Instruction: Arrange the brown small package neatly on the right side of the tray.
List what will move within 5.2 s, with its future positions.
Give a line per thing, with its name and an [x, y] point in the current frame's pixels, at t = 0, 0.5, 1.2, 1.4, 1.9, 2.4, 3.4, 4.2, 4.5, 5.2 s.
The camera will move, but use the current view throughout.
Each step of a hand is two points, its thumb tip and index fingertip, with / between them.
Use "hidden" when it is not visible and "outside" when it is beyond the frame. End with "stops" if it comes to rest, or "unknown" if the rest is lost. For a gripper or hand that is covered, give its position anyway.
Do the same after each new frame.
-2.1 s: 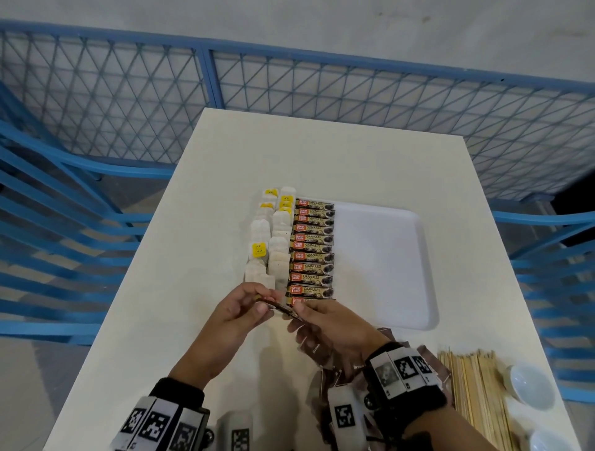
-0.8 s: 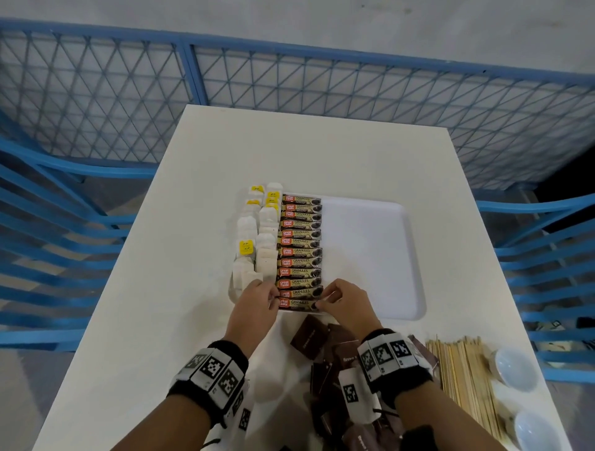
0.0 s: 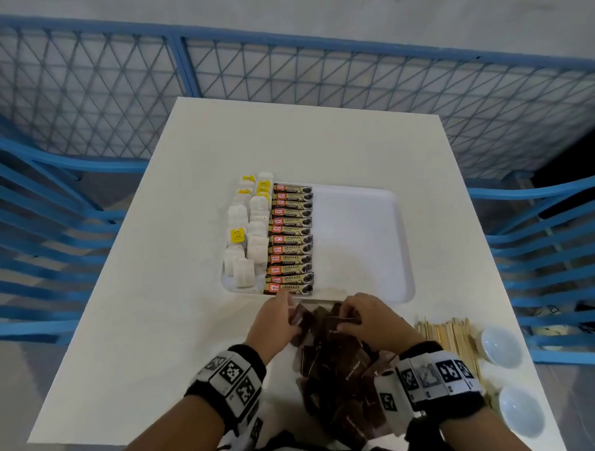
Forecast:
bunch of brown sugar packets: [302, 322] [300, 318] [285, 321] [294, 321] [311, 323] [280, 319] [302, 306] [267, 313] [261, 322] [266, 314]
left hand: [298, 324]/[295, 306] [307, 299]/[321, 291] [300, 337]/[296, 327] [317, 335]/[306, 325] [321, 332]/[328, 318] [292, 324]/[294, 308] [313, 289]/[318, 280] [280, 306]/[283, 292] [278, 315]/[274, 299] [264, 300]/[276, 289]
right hand: [336, 325]/[342, 319] [312, 320]/[319, 311] [345, 365]/[339, 343] [343, 349]/[338, 338] [354, 319]/[345, 307] [404, 376]/[370, 319] [354, 319]/[343, 288] [307, 387]/[299, 336] [306, 356]/[300, 336] [298, 312]/[291, 309]

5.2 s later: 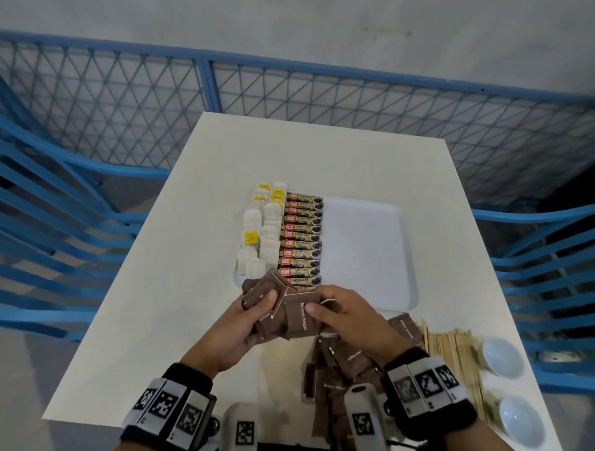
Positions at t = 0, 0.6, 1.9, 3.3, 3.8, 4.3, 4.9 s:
bunch of brown sugar packets: [277, 305] [247, 291] [244, 259] [268, 232] [268, 239] stops
brown sugar packet: hidden hidden [338, 189] [335, 174] stops
brown sugar packet: hidden hidden hidden [286, 221] [321, 208] [360, 193] [358, 195]
left hand: [275, 291]/[287, 284] [262, 299]/[264, 281] [255, 267]/[254, 252] [285, 232]/[284, 228] [287, 240]/[279, 234] [284, 244]/[280, 235] [280, 247]/[279, 235]
right hand: [306, 305]/[300, 302] [270, 296]/[279, 295] [341, 204]/[345, 201] [285, 248]/[287, 243] [327, 226]/[322, 220] [365, 204]/[371, 200] [363, 203]/[371, 201]

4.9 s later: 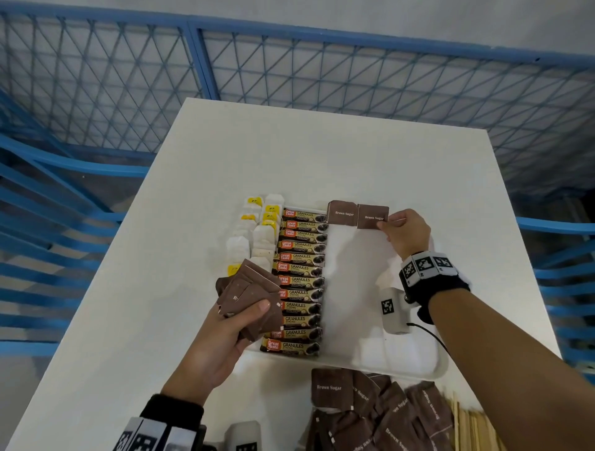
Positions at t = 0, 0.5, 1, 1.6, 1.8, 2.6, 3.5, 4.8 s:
brown sugar packet: hidden hidden [274, 281] [301, 273] [317, 260] [342, 221] stops
left hand: [266, 304]/[266, 284] [277, 309]/[276, 289] [280, 314]/[277, 279] [275, 315]/[271, 289] [269, 324]/[267, 291] [277, 313]/[270, 289] [276, 312]/[278, 288] [275, 315]/[278, 292]
right hand: [379, 221]/[390, 220] [293, 261]/[296, 266] [286, 278]/[288, 279] [307, 261]/[301, 254] [326, 265]/[317, 241] [350, 218]/[353, 213] [293, 251]/[295, 258] [376, 220]/[379, 212]

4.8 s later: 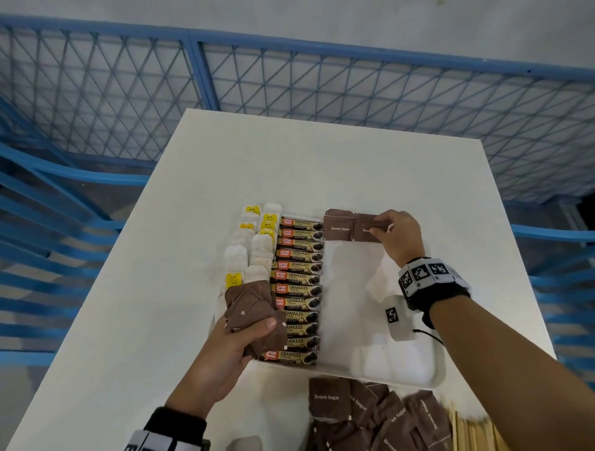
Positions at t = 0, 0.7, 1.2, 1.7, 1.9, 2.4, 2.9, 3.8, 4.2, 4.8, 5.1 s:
bunch of brown sugar packets: [255, 317] [258, 312] [253, 325] [253, 332] [247, 329] [236, 329] [235, 331] [239, 321] [241, 319] [246, 318] [248, 316]
brown sugar packet: hidden hidden hidden [283, 338] [297, 331] [349, 236] [340, 236] stops
brown sugar packet: hidden hidden hidden hidden hidden hidden hidden [274, 320] [352, 254] [369, 236] [368, 237]
left hand: [273, 324]/[275, 301] [276, 319]/[279, 296] [269, 324]/[276, 308] [286, 349]/[283, 313] [270, 336]/[271, 315] [259, 340]/[255, 316] [246, 337]/[249, 313] [263, 322]/[263, 302] [251, 317]/[257, 302] [259, 318]/[261, 300] [262, 317]/[262, 297]
right hand: [373, 229]/[375, 221] [324, 256]/[325, 254] [272, 338]/[276, 314] [292, 336]/[292, 328] [307, 325]/[309, 324] [350, 246]/[354, 238] [346, 238]/[353, 236] [282, 327]/[285, 320] [360, 261]/[359, 262] [373, 238]/[380, 235] [371, 234]/[388, 226]

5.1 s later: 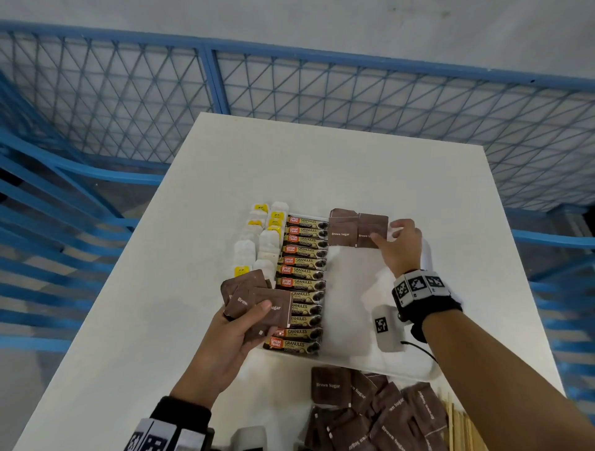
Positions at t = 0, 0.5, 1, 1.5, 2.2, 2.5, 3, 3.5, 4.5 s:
bunch of brown sugar packets: [256, 304] [248, 301] [253, 303] [247, 303] [262, 296] [265, 297] [277, 296] [277, 296] [282, 299]
brown sugar packet: hidden [275, 303] [343, 254] [345, 240] stops
brown sugar packet: hidden hidden hidden hidden [276, 293] [290, 289] [376, 243] [372, 242] [378, 237]
left hand: [268, 304]/[269, 287] [267, 298]/[271, 289] [261, 306]/[265, 292] [257, 309]/[262, 294] [277, 300]/[276, 288] [275, 288]/[282, 286] [282, 293]/[289, 285] [284, 294]/[290, 284] [290, 297]/[293, 282]
right hand: [374, 233]/[390, 226] [281, 312]/[283, 306] [349, 261]/[351, 265] [349, 244]/[355, 243] [308, 268]/[308, 282] [292, 302]/[291, 293] [382, 253]/[379, 253] [378, 246]/[383, 246] [352, 256]/[355, 260]

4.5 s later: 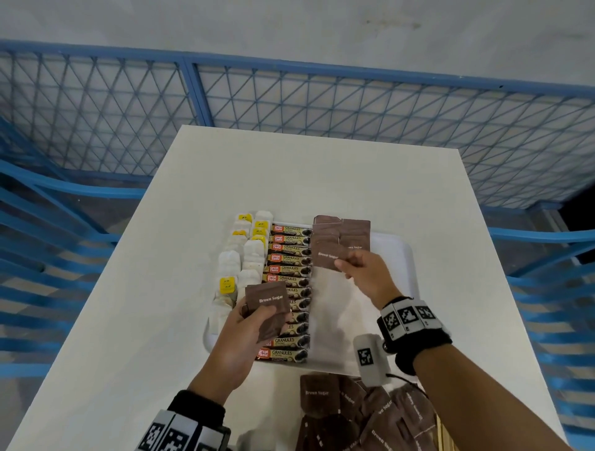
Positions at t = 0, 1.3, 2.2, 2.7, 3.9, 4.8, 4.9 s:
bunch of brown sugar packets: [267, 308] [280, 311] [278, 312] [284, 311] [296, 303] hidden hidden
brown sugar packet: hidden [297, 295] [355, 252] [361, 244] stops
left hand: [274, 305]/[278, 291] [292, 306]/[294, 294] [285, 310]/[284, 291] [292, 308]/[288, 292] [303, 309]/[303, 288] [301, 294]/[304, 282] [300, 290]/[306, 280]
right hand: [336, 262]/[339, 265] [306, 299]/[308, 298] [364, 253]/[369, 252] [320, 275]/[317, 286] [364, 260]/[372, 257] [363, 282]/[365, 281] [370, 276]/[372, 276]

